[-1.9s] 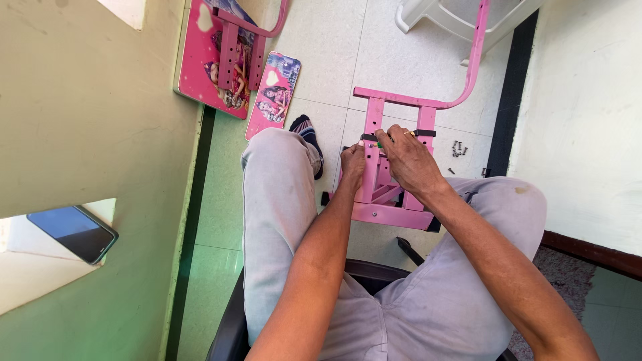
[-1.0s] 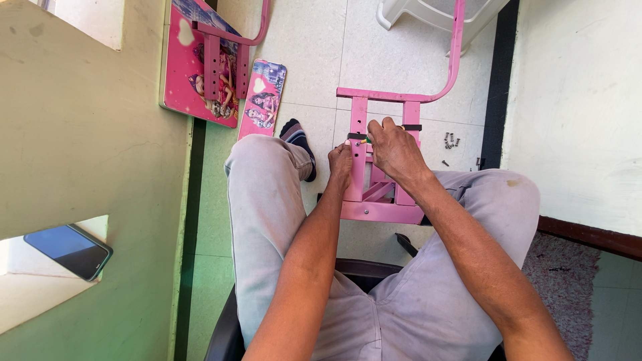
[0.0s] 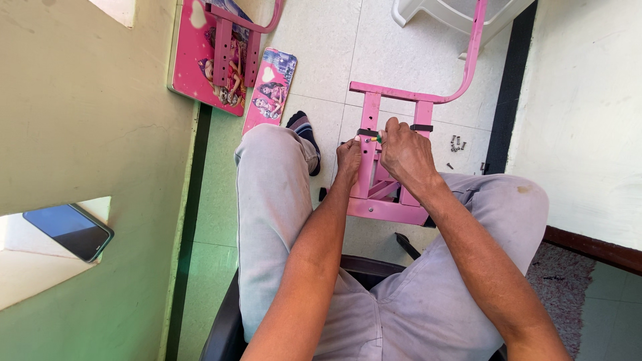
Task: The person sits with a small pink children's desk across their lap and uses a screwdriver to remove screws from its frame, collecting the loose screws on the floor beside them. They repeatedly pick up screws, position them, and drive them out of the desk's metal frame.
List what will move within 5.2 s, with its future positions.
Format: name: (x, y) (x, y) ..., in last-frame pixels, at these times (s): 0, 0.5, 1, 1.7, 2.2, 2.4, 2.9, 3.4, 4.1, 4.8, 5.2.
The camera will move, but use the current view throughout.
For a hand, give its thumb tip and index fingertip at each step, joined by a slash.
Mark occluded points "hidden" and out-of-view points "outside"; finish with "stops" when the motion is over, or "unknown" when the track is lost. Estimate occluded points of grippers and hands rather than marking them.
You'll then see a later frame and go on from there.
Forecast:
right hand: (380, 133)/(390, 139) (384, 139)/(391, 139) (384, 136)/(398, 135) (384, 142)/(390, 140) (388, 131)/(399, 143) (382, 134)/(391, 138) (380, 144)/(382, 129) (377, 142)/(382, 122) (375, 144)/(379, 128) (379, 148)/(380, 131) (383, 145)/(382, 129)

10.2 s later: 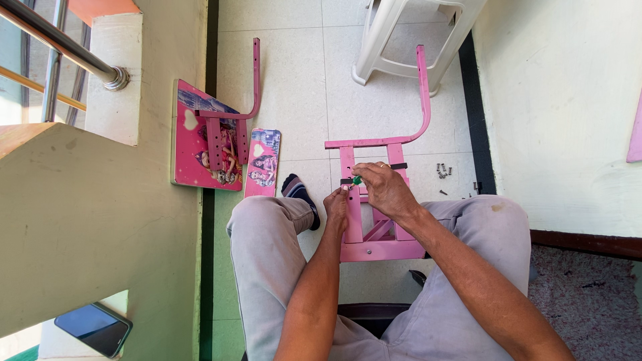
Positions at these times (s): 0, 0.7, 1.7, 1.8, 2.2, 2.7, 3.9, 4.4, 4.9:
right hand: (364, 181)/(354, 173) (360, 180)/(356, 172) (355, 185)/(355, 174) (357, 182)/(355, 171) (366, 182)/(352, 175) (356, 182)/(362, 171) (359, 185)/(368, 175) (367, 189)/(363, 183) (349, 194)/(347, 184)

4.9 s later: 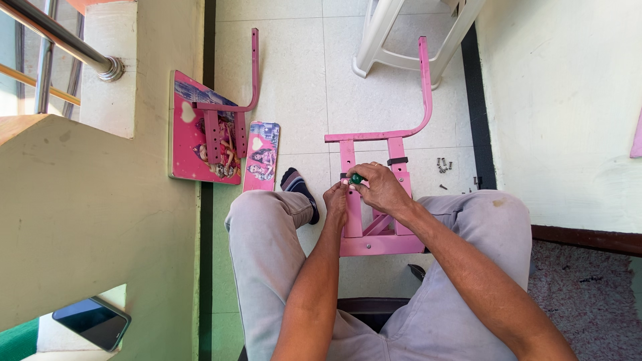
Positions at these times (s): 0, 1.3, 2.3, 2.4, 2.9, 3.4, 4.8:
green and yellow screwdriver: (356, 178) (359, 179) (353, 180) (352, 181) (360, 165) (412, 165) (428, 186)
small metal screw: hidden hidden hidden hidden hidden (377, 147) (393, 164)
left hand: (346, 181)/(349, 181) (337, 181)/(348, 184) (340, 185)/(343, 184) (340, 184)/(343, 183) (339, 185)/(339, 184) (352, 139)/(356, 137) (379, 162)/(387, 159)
right hand: (349, 189)/(348, 179) (349, 184)/(358, 181) (349, 188)/(357, 183) (348, 191)/(355, 182) (350, 171)/(355, 171) (385, 149)/(382, 146) (400, 175)/(401, 164)

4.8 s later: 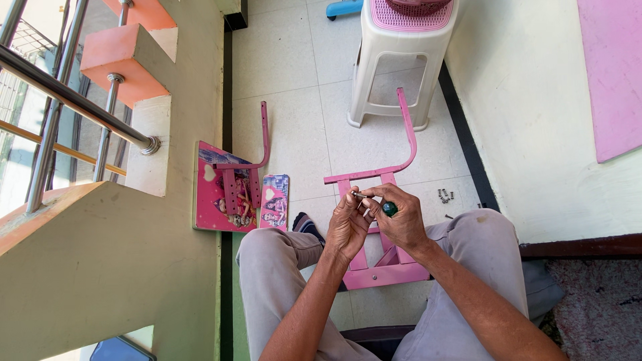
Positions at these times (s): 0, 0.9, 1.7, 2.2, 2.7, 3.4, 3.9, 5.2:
green and yellow screwdriver: (389, 210) (388, 212) (387, 211) (389, 208) (391, 207) (391, 206) (491, 169) (451, 225)
small metal screw: (359, 195) (359, 196) (360, 196) (362, 195) (365, 197) (365, 197) (465, 144) (438, 219)
pink metal desk frame with black feet: (373, 227) (373, 227) (373, 227) (373, 227) (373, 227) (373, 227) (373, 227) (357, 222)
left hand: (348, 195)/(356, 192) (347, 197)/(354, 192) (352, 198)/(357, 192) (353, 197)/(361, 189) (359, 200)/(361, 191) (361, 199)/(362, 188) (356, 206)/(361, 201) (377, 232)/(381, 243)
right hand: (364, 202)/(363, 194) (362, 204)/(368, 189) (364, 201)/(364, 195) (367, 197)/(366, 201) (368, 198)/(364, 199) (368, 198)/(365, 199) (471, 145)/(469, 142) (442, 221)/(445, 219)

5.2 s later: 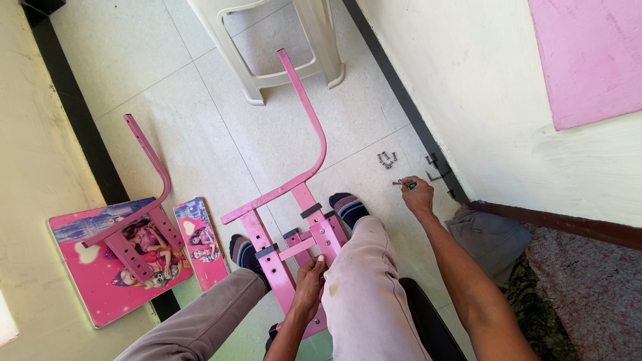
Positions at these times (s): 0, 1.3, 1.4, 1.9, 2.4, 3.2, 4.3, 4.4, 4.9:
green and yellow screwdriver: (412, 188) (442, 202) (444, 204) (449, 210) (297, 288) (298, 283) (303, 277) (306, 275) (310, 276)
small metal screw: (397, 183) (426, 183) (426, 183) (426, 183) hidden hidden hidden hidden hidden
left hand: (322, 256)/(331, 265) (316, 249)/(321, 248) (314, 252)/(320, 250) (308, 253)/(309, 246) (307, 254)/(304, 258) (313, 252)/(318, 244) stops
right hand: (401, 186)/(404, 181) (428, 196)/(432, 192) (429, 193)/(436, 189) (440, 204)/(446, 188) (282, 291)/(287, 281) (281, 293)/(286, 281) (291, 278)/(298, 269) (294, 274)/(302, 266) (301, 272)/(310, 264)

